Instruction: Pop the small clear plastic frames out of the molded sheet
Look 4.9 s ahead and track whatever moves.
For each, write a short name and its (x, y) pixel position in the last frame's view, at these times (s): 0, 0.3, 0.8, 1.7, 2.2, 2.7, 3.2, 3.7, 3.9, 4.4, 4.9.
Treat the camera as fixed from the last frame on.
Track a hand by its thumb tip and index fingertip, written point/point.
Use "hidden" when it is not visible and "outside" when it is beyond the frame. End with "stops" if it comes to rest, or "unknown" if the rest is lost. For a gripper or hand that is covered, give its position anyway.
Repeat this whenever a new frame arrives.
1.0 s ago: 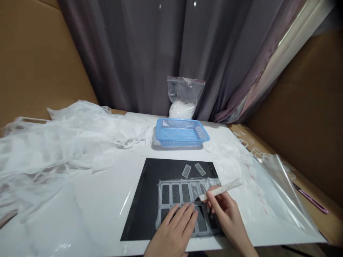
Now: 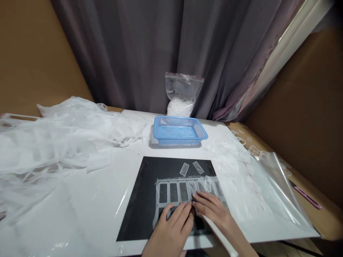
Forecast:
white pen-shaped craft knife: (219, 234) (228, 210) (243, 192) (230, 226) (272, 205) (240, 197) (238, 200) (262, 203) (276, 202) (260, 217) (243, 229)
left hand: (190, 246)/(193, 213) (191, 244)/(194, 212) (193, 240)/(195, 210) (204, 233)/(203, 209) (205, 243)/(204, 208) (204, 247)/(207, 210) (203, 246)/(208, 209) (198, 244)/(207, 210) (197, 243)/(206, 210) (200, 240)/(210, 235) (204, 244)/(213, 234)
right hand: (201, 215)/(190, 205) (214, 194)/(203, 184) (226, 188)/(216, 187) (210, 210)/(200, 203) (255, 190)/(246, 181) (227, 196)/(218, 196) (224, 200)/(215, 199) (244, 191)/(235, 183) (260, 191)/(250, 183) (241, 211)/(228, 213) (227, 228)/(216, 228)

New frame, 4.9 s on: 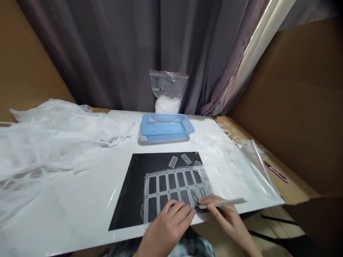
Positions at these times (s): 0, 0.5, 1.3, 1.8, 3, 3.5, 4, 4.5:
white pen-shaped craft knife: (221, 204) (241, 215) (227, 203) (255, 194) (220, 187) (242, 170) (225, 196) (239, 191)
left hand: (188, 221)/(197, 213) (184, 216)/(195, 212) (179, 220)/(199, 208) (176, 221)/(198, 206) (202, 220)/(199, 194) (201, 220)/(200, 194) (199, 218)/(198, 197) (199, 219)/(198, 198)
right hand: (208, 206)/(199, 207) (219, 197)/(210, 189) (216, 205)/(207, 205) (233, 182)/(223, 178) (207, 182)/(199, 181) (230, 167)/(223, 163) (214, 199)/(205, 203) (221, 187)/(211, 184)

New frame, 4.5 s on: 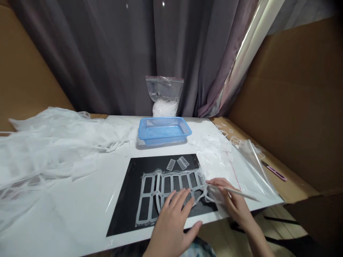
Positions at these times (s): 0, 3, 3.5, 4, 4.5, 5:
white pen-shaped craft knife: (235, 191) (242, 174) (233, 176) (186, 188) (213, 146) (221, 151)
translucent molded sheet of frames: (174, 194) (176, 198) (166, 194) (159, 194) (151, 195) (151, 195)
left hand: (197, 221)/(196, 200) (139, 203)/(141, 197) (117, 199)/(121, 201) unknown
right hand: (218, 188)/(208, 186) (234, 172)/(221, 169) (224, 173)/(214, 173) (183, 184)/(174, 196) (203, 146)/(196, 147) (212, 149)/(204, 147)

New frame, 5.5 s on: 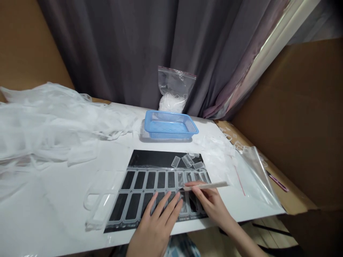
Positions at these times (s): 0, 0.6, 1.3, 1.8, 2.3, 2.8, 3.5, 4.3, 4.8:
white pen-shaped craft knife: (204, 187) (204, 198) (220, 173) (211, 200) (218, 220) (241, 174) (209, 180) (217, 192) (236, 181)
left hand: (179, 224)/(183, 202) (177, 223)/(181, 204) (175, 223)/(183, 202) (166, 223)/(178, 205) (168, 223)/(179, 205) (166, 221)/(180, 205) (159, 223)/(182, 205) (166, 222)/(181, 206) (166, 220)/(184, 206)
right hand: (193, 187)/(185, 189) (189, 195)/(179, 192) (210, 166)/(203, 159) (198, 203)/(187, 206) (195, 217)/(182, 214) (224, 169)/(216, 165) (199, 182)/(192, 186) (207, 182)/(198, 175) (222, 177)/(213, 174)

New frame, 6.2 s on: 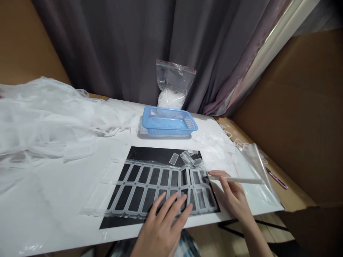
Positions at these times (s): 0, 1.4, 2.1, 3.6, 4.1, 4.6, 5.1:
white pen-shaped craft knife: (236, 180) (238, 186) (220, 188) (234, 193) (229, 202) (234, 248) (244, 215)
left hand: (181, 221)/(193, 206) (205, 219)/(200, 200) (206, 218)/(200, 200) (200, 221)/(203, 211) (199, 220)/(202, 214) (198, 219)/(200, 214) (195, 219)/(199, 214)
right hand: (221, 176)/(211, 176) (217, 182)/(207, 177) (208, 188)/(199, 186) (221, 193)/(211, 198) (217, 203)/(208, 207) (209, 224)/(201, 213) (221, 211)/(211, 208)

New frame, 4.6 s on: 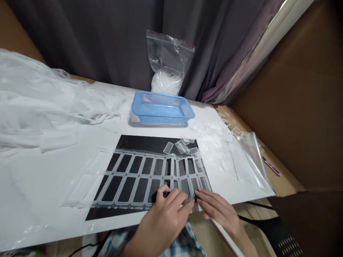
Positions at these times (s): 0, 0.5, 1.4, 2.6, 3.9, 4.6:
white pen-shaped craft knife: (225, 235) (238, 205) (236, 229) (234, 180) (226, 180) (226, 182)
left hand: (190, 208)/(193, 203) (187, 209)/(192, 203) (191, 207)/(192, 203) (192, 206)/(196, 191) (198, 207)/(198, 180) (198, 208)/(198, 181)
right hand: (202, 212)/(194, 202) (215, 200)/(204, 198) (206, 215)/(197, 206) (218, 176)/(208, 172) (212, 180)/(203, 176) (210, 180)/(202, 176)

